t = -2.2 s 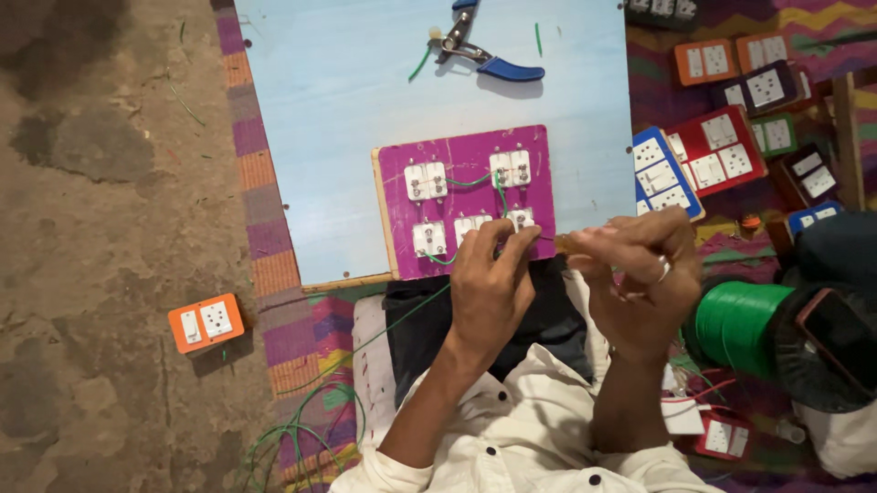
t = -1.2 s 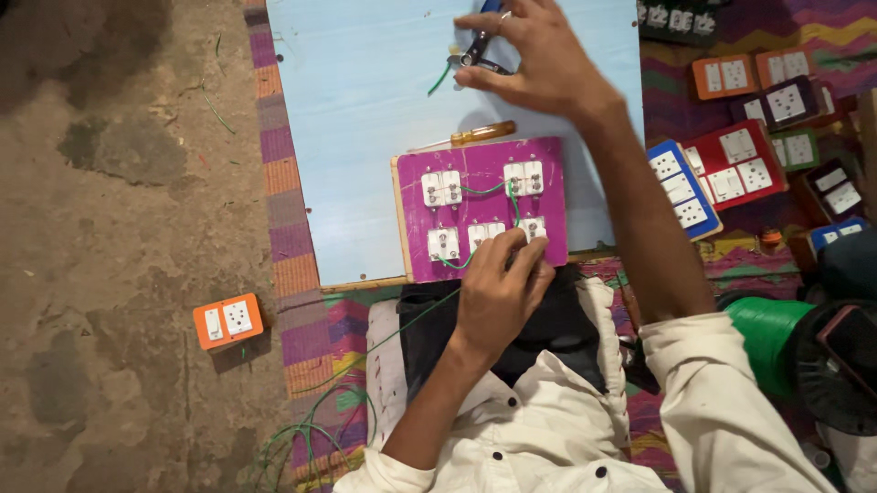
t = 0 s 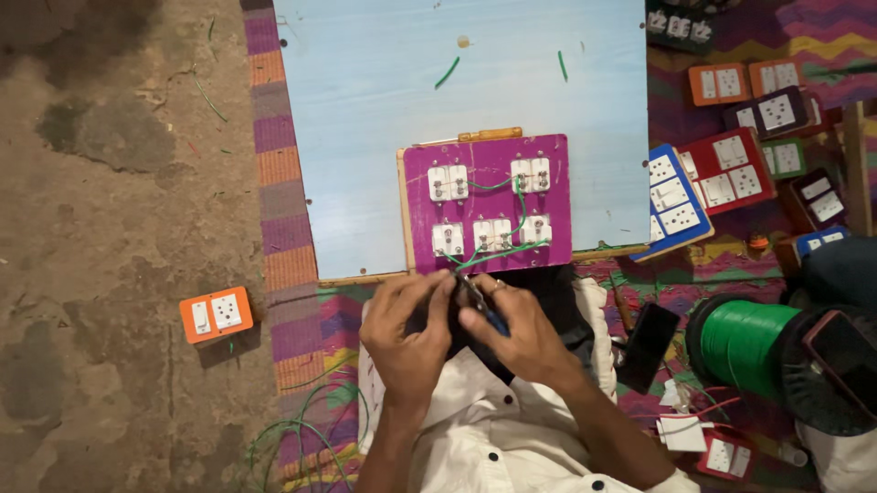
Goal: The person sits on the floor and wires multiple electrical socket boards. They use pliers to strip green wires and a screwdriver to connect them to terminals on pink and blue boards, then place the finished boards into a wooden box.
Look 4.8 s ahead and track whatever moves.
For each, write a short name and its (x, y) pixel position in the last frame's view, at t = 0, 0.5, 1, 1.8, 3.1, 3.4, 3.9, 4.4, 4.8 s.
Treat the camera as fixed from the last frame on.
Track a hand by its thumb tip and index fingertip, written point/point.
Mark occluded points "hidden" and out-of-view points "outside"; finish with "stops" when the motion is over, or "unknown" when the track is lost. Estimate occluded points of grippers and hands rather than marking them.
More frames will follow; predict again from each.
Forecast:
blue-handled wire stripper pliers: (480, 301) (488, 316) (514, 326) (585, 296) (494, 38) stops
orange-handled screwdriver: (480, 136) (480, 136) (480, 136) (480, 136) (497, 123) (560, 162) (528, 252) (520, 214) (543, 273)
left hand: (446, 282)/(438, 272) (452, 303)/(450, 294) (485, 298)/(431, 334) (544, 269)/(508, 266) (461, 250)/(444, 239) (471, 255)/(445, 238) (462, 253)/(445, 248) (466, 254)/(443, 239) (467, 236)/(435, 242)
right hand: (461, 320)/(461, 292) (476, 323)/(487, 292) (489, 348)/(497, 321) (566, 296)/(576, 261) (494, 123)/(499, 115) (538, 194)/(571, 126) (498, 278)/(498, 258) (493, 234)/(477, 245) (495, 281)/(501, 265)

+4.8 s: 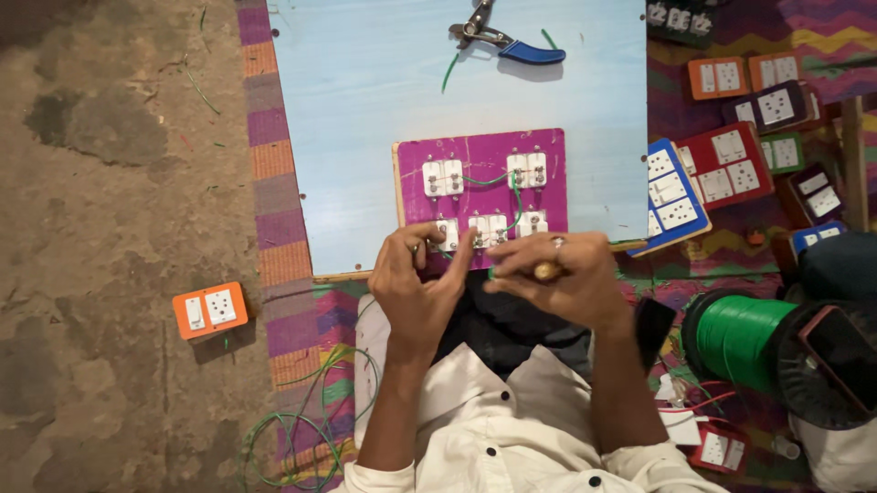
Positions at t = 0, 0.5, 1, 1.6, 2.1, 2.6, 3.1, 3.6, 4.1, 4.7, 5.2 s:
orange-handled screwdriver: (541, 270) (509, 281) (502, 274) (499, 268) (504, 265) (524, 234) (499, 260) (491, 267) (487, 268) (490, 272) (448, 338)
left hand: (464, 232)/(431, 239) (425, 264)/(412, 245) (436, 270)/(435, 253) (437, 267)/(442, 236) (446, 264)/(456, 234) (470, 247)/(455, 230) (463, 260)/(462, 236) (466, 263)/(461, 232) (480, 268)/(451, 240) (472, 242)/(486, 237) (425, 309)/(420, 306)
right hand: (492, 278)/(498, 262) (477, 256)/(480, 243) (471, 245)/(476, 234) (469, 246)/(477, 233) (468, 249)/(474, 225) (502, 241)/(530, 206) (475, 278)/(480, 261) (470, 268)/(475, 249) (464, 287)/(454, 263) (470, 284)/(495, 250) (430, 359)/(420, 321)

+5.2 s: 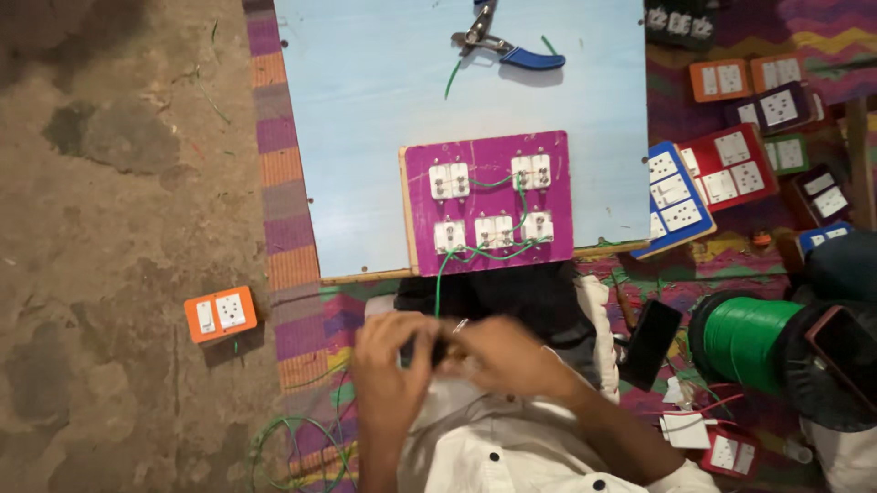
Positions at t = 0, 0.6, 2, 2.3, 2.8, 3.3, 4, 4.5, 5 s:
blue-handled wire stripper pliers: (493, 44) (493, 44) (530, 287) (543, 323) (539, 289) (534, 303) (482, 55) stops
orange-handled screwdriver: (455, 351) (539, 127) (441, 142) (441, 142) (441, 142) (441, 142) (452, 139) (504, 195) (510, 197)
long green wire: (322, 418) (326, 400) (339, 364) (324, 373) (298, 393) stops
left hand: (433, 322)/(427, 319) (445, 244)/(439, 220) (498, 261)/(459, 230) (482, 274)/(501, 259) (498, 271)/(492, 257) (503, 285)/(456, 309) (449, 223)/(458, 179) (455, 224)/(460, 181) (455, 217)/(463, 179)
right hand: (437, 372)/(427, 333) (505, 113)/(488, 118) (510, 306)/(505, 265) (523, 341)/(524, 309) (508, 302)/(519, 240) (513, 311)/(516, 287) (464, 139)/(463, 126) (493, 201)/(489, 176) (506, 207)/(486, 178)

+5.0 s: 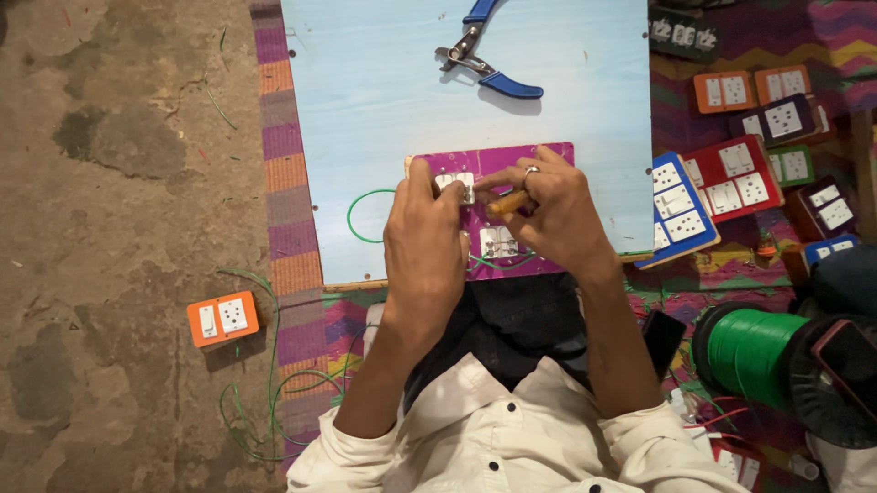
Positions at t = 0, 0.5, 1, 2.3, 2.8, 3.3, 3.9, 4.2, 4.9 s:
orange-handled screwdriver: (504, 204) (510, 175) (531, 161) (496, 160) (496, 174) (487, 146) stops
pink socket board panel: (493, 212) (493, 213) (495, 215) (490, 216) (489, 212) (489, 213) (468, 305) (498, 389) (566, 414)
left hand: (449, 223)/(458, 184) (452, 212)/(453, 182) (480, 190)/(462, 152) (470, 190)/(444, 160) (479, 186)/(447, 154) (406, 289)/(382, 272) (384, 293)/(395, 283) (442, 297)/(471, 300) (489, 310)/(517, 318)
right hand: (502, 213)/(481, 184) (488, 210)/(497, 165) (506, 166)/(554, 124) (472, 173)/(480, 112) (484, 177)/(497, 145) (413, 219)/(409, 191) (577, 457)/(564, 434) outside (655, 490)/(648, 431)

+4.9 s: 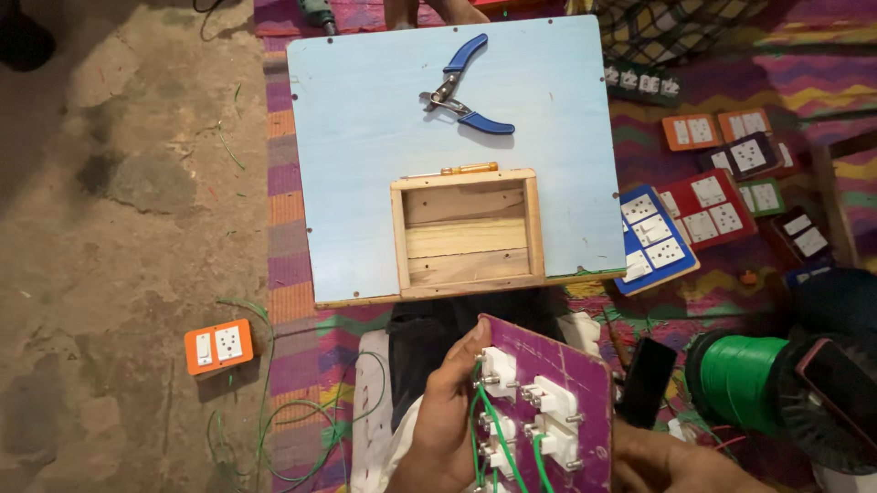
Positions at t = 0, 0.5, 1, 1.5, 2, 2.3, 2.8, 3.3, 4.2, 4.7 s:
pink socket board panel: (541, 411) (491, 388) (581, 196) (535, 217) (528, 221) (505, 224) (443, 229) (447, 238) (99, 310) (152, 354)
wooden box: (467, 233) (467, 233) (467, 233) (467, 233) (467, 233) (467, 233) (412, 206) (378, 189) (146, 293) (210, 357)
blue socket board panel: (652, 237) (652, 237) (652, 237) (652, 237) (652, 237) (652, 237) (652, 237) (652, 237) (652, 237) (668, 219)
left hand: (475, 326)/(500, 333) (373, 286)/(424, 291) (464, 287)/(470, 258) (469, 253)/(471, 241) (469, 265)/(473, 255) (473, 313)/(458, 294) (475, 310)/(472, 308) (467, 340)/(474, 338) (120, 337)/(137, 317) (204, 327)/(221, 318)
right hand: (627, 482)/(617, 426) (516, 436)/(532, 326) (516, 274)/(622, 184) (489, 280)/(565, 199) (491, 289)/(557, 206) (485, 301)/(533, 205) (467, 315)/(445, 203) (478, 322)/(438, 217) (673, 254)/(694, 243) (646, 253)/(678, 183)

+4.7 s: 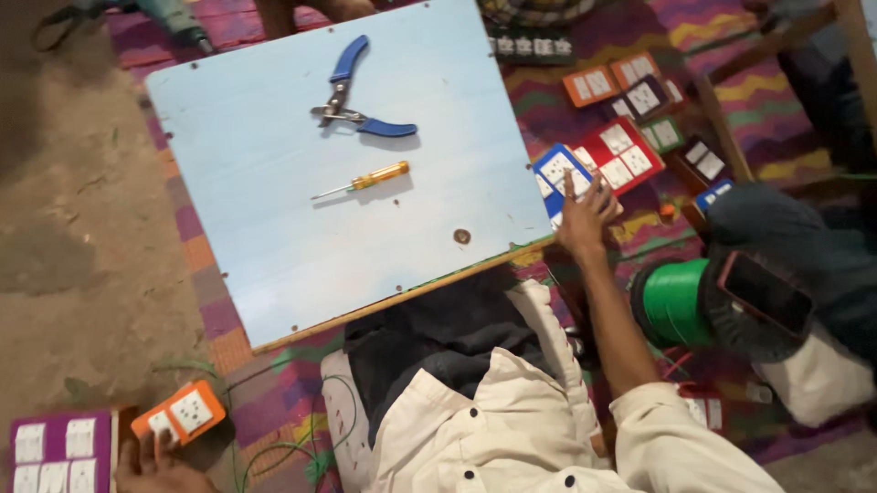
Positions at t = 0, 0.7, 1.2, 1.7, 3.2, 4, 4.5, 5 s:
blue-handled wire stripper pliers: (348, 112) (348, 112) (348, 112) (348, 112) (385, 81) (455, 396) (639, 263) hidden
blue socket board panel: (567, 185) (547, 272) (362, 239) (383, 253) (368, 252) stops
wooden box: (610, 208) (479, 274) (434, 209) (393, 311) stops
long green wire: (281, 459) (281, 459) (281, 459) (281, 459) outside (316, 402) (360, 415) (431, 427)
left hand: (119, 420)/(139, 403) (408, 316)/(383, 272) (386, 312)/(334, 239) (334, 274)/(308, 249) (322, 431)/(302, 410) (362, 399)/(382, 401) outside outside
right hand: (558, 220)/(567, 149) (575, 347)/(553, 242) (435, 296)/(416, 204) (440, 231)/(465, 220) (349, 122)/(353, 52) (448, 421)/(432, 403) (616, 292)/(603, 288) (710, 234)/(728, 231)

